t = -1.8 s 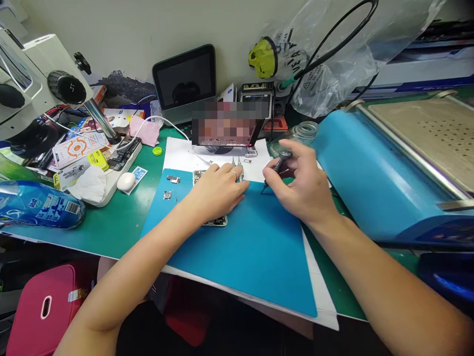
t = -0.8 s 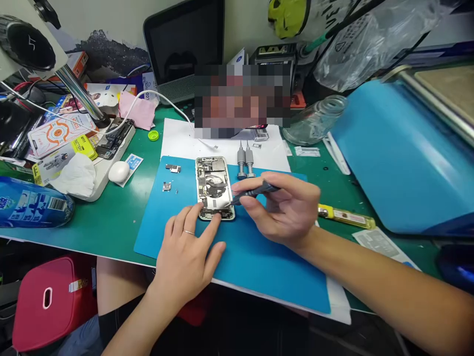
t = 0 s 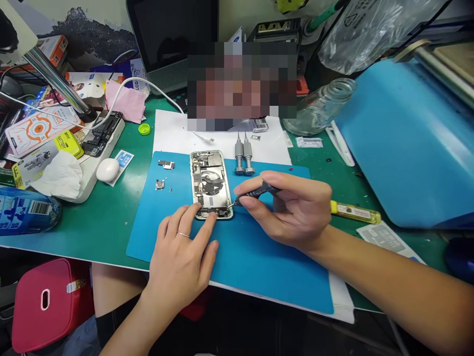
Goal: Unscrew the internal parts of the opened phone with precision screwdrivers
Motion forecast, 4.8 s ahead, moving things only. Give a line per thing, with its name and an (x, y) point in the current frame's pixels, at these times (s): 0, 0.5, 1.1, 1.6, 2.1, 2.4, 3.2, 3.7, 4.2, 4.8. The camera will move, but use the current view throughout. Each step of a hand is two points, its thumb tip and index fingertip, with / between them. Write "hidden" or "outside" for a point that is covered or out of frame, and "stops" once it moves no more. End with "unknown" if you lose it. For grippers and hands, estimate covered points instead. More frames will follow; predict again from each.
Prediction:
dark precision screwdriver: (256, 193) (252, 195) (220, 202) (230, 194) (232, 191) (233, 189) (225, 199) (223, 200) (218, 202) (215, 200)
left hand: (212, 240)/(216, 214) (211, 240)/(213, 214) (206, 238)/(208, 212) stops
right hand: (242, 199)/(266, 177) (237, 205)/(261, 186) (216, 210)/(227, 190) (220, 203)/(240, 176) (220, 201)/(236, 173) (223, 199)/(237, 170) (221, 207)/(235, 184) (219, 209)/(228, 190) (214, 212)/(223, 195) (212, 209)/(220, 191)

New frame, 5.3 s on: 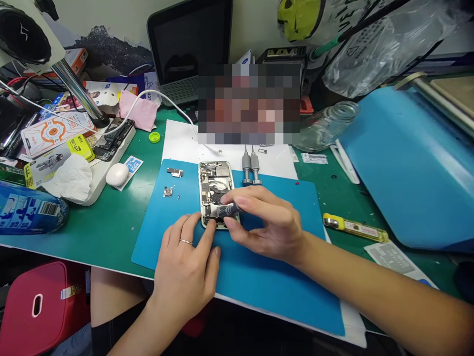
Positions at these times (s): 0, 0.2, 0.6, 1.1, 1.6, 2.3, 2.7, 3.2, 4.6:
dark precision screwdriver: (228, 210) (228, 209) (229, 208) (230, 207) (232, 207) (233, 207) (235, 205) (238, 203) (245, 201)
left hand: (213, 246)/(216, 221) (214, 246)/(215, 221) (216, 247)/(216, 221) (216, 247)/(215, 221) (216, 247)/(215, 221) (217, 248)/(215, 220) (218, 249)/(216, 221) (219, 250)/(216, 221) (180, 222)/(181, 215)
right hand: (224, 218)/(234, 207) (222, 215)/(233, 204) (225, 215)/(234, 199) (228, 214)/(234, 199) (223, 215)/(235, 202) (225, 215)/(238, 198) (226, 213)/(241, 196) (228, 211)/(248, 189) (232, 212)/(260, 187)

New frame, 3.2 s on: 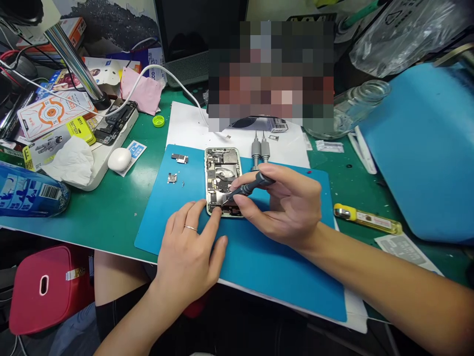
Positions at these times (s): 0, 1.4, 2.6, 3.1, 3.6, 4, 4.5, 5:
dark precision screwdriver: (247, 188) (256, 185) (251, 184) (252, 184) (252, 183) (251, 185) (243, 193) (235, 194)
left hand: (223, 237)/(220, 209) (183, 208)/(184, 202) (187, 207)/(189, 202) (188, 204)/(188, 203) (188, 205)/(188, 203) (186, 205)/(190, 204) (210, 235)/(212, 213) (215, 238)/(213, 209)
right hand: (235, 197)/(262, 170) (239, 197)/(277, 167) (234, 197)/(269, 165) (236, 197)/(268, 166) (235, 197)/(265, 165) (235, 198)/(264, 168) (232, 207)/(266, 181) (227, 204)/(249, 184)

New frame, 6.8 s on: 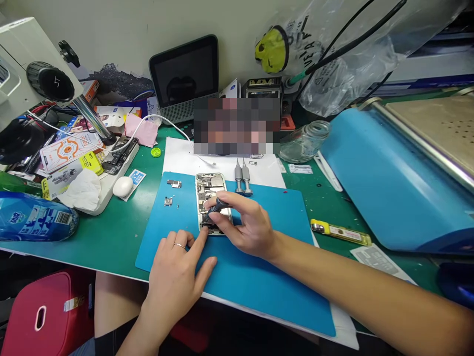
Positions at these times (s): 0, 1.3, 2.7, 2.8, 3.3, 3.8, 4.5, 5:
dark precision screwdriver: (216, 207) (215, 206) (203, 217) (205, 216) (209, 215) (208, 217) (210, 212) (205, 218)
right hand: (212, 216)/(218, 196) (213, 215)/(216, 194) (202, 224)/(201, 211) (202, 225)/(201, 211) (204, 220)/(205, 211) (205, 223)/(206, 213) (205, 220)/(207, 205) (207, 222)/(201, 211)

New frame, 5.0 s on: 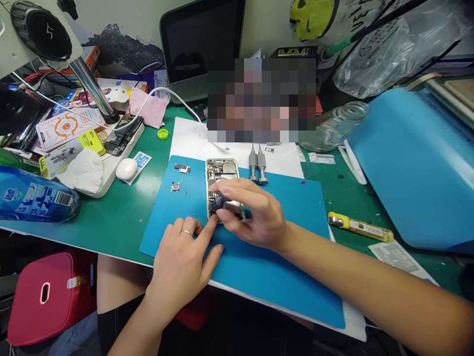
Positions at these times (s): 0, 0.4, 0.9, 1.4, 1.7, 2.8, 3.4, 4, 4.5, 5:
dark precision screwdriver: (219, 203) (221, 199) (222, 196) (222, 199) (221, 199) (223, 198) (223, 197) (227, 190) (229, 198) (234, 200)
left hand: (219, 242)/(216, 217) (218, 242)/(215, 217) (219, 242)/(216, 216) (218, 243)/(215, 218) (218, 243)/(215, 217) (218, 243)/(215, 216) (219, 243)/(216, 217) (220, 245)/(216, 216) (204, 228)/(202, 214) (196, 225)/(198, 230)
right hand: (219, 208)/(219, 194) (214, 209)/(221, 194) (219, 204)/(223, 191) (214, 207)/(220, 190) (217, 206)/(221, 188) (214, 207)/(222, 189) (217, 206)/(224, 187) (219, 201)/(229, 175) (220, 209)/(233, 184) (223, 211)/(240, 184)

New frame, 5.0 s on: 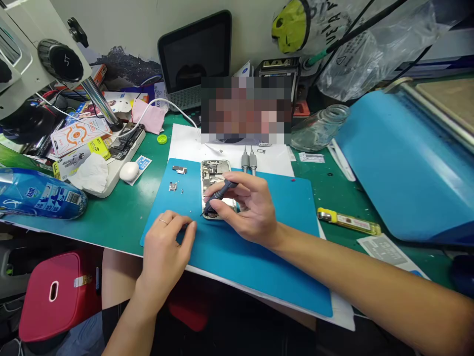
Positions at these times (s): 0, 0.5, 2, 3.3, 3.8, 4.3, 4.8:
dark precision screwdriver: (220, 194) (223, 193) (222, 187) (257, 183) (289, 155) (269, 165) (264, 163)
left hand: (191, 220)/(193, 225) (180, 214)/(176, 218) (238, 290)/(285, 282) (222, 243)/(217, 217) (224, 238)/(212, 211) stops
right hand: (212, 204)/(223, 180) (215, 203)/(224, 181) (214, 201)/(225, 172) (242, 196)/(267, 170) (270, 163)/(278, 144) (275, 165)/(257, 163) (270, 165)/(254, 167)

